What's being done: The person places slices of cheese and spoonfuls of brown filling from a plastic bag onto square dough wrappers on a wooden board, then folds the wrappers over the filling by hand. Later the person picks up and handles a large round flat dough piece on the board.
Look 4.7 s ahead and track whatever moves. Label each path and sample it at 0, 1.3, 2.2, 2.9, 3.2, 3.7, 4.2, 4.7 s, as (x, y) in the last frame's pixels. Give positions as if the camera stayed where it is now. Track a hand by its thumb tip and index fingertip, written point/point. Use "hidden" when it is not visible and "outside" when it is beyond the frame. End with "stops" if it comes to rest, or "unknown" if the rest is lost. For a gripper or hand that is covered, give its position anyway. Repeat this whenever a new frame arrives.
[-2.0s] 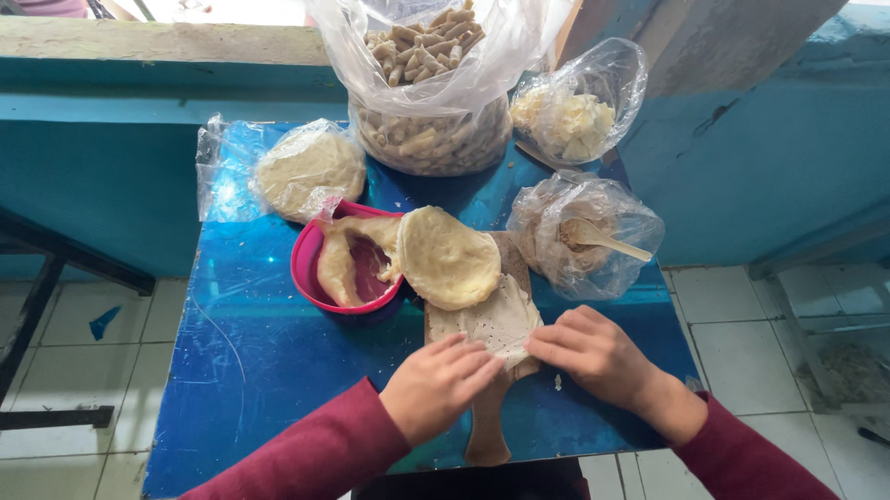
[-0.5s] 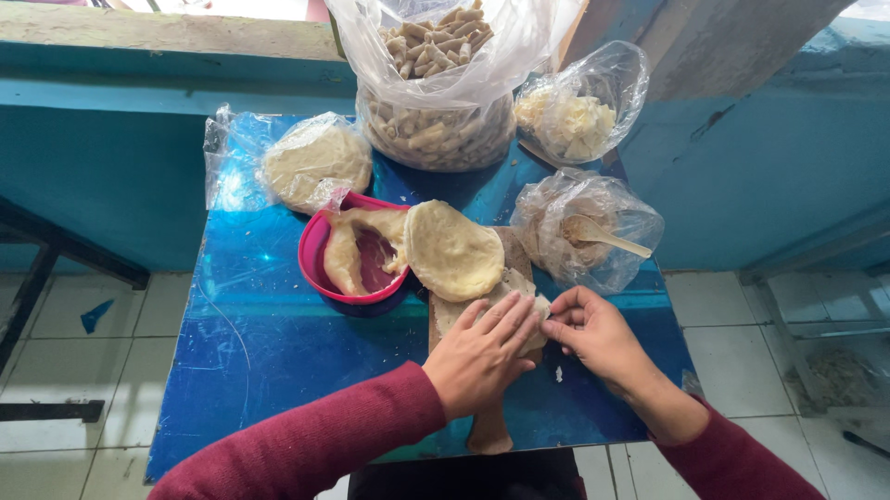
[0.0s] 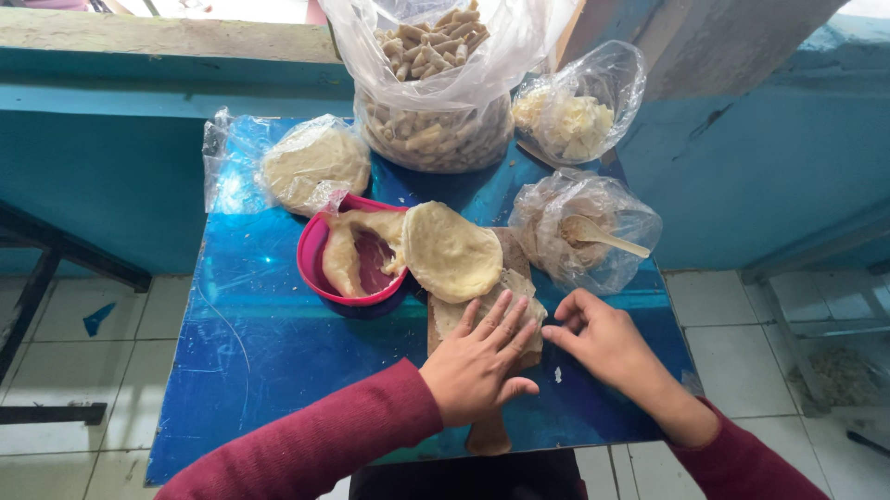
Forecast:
stack of round dough wrappers: (452, 253) (464, 275) (473, 288) (481, 293) (477, 292) (475, 287) (479, 296) (463, 308)
thin cream dough wrapper: hidden hidden hidden hidden hidden (498, 308) (516, 287) (520, 297)
left hand: (538, 383)/(534, 316) (431, 301)/(476, 288) (470, 341)/(489, 314) (484, 351)/(497, 323) (471, 336)/(493, 329) (474, 338)/(488, 322) (462, 332)/(473, 296) (432, 305)/(452, 278)
right hand: (544, 329)/(560, 319) (473, 331)/(471, 312) (486, 339)/(484, 323) (495, 336)/(489, 328) (500, 322)/(499, 320) (493, 320)/(493, 304) (532, 255)/(509, 255) (544, 253)/(530, 262)

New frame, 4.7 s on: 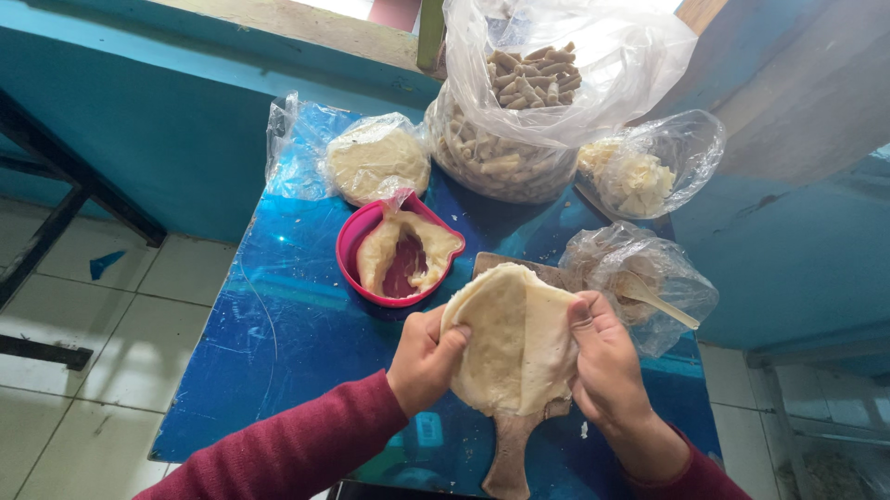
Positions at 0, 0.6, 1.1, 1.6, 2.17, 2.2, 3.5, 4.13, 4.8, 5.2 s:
stack of round dough wrappers: (494, 340) (444, 289) (453, 297) (453, 302) (449, 295) (450, 296) (503, 313) (502, 317) (510, 318) (525, 307)
thin cream dough wrapper: (549, 340) (616, 283) (537, 310) (544, 332) (530, 360) stops
left hand: (466, 331)/(489, 307) (394, 275)/(440, 234) (402, 286)/(438, 245) (408, 291)/(441, 257) (403, 287)/(432, 248) (404, 288)/(432, 250) (493, 349)/(504, 333) (499, 355)/(511, 333) (510, 395)/(509, 319) (476, 318)/(450, 256)
right hand: (584, 302)/(567, 307) (649, 230)/(635, 231) (511, 366)/(521, 351) (495, 408)/(508, 377) (512, 315)/(505, 301) (511, 314)/(504, 299) (520, 333)/(516, 332) (513, 354)/(512, 327) (493, 382)/(534, 297) (578, 300)/(545, 277)

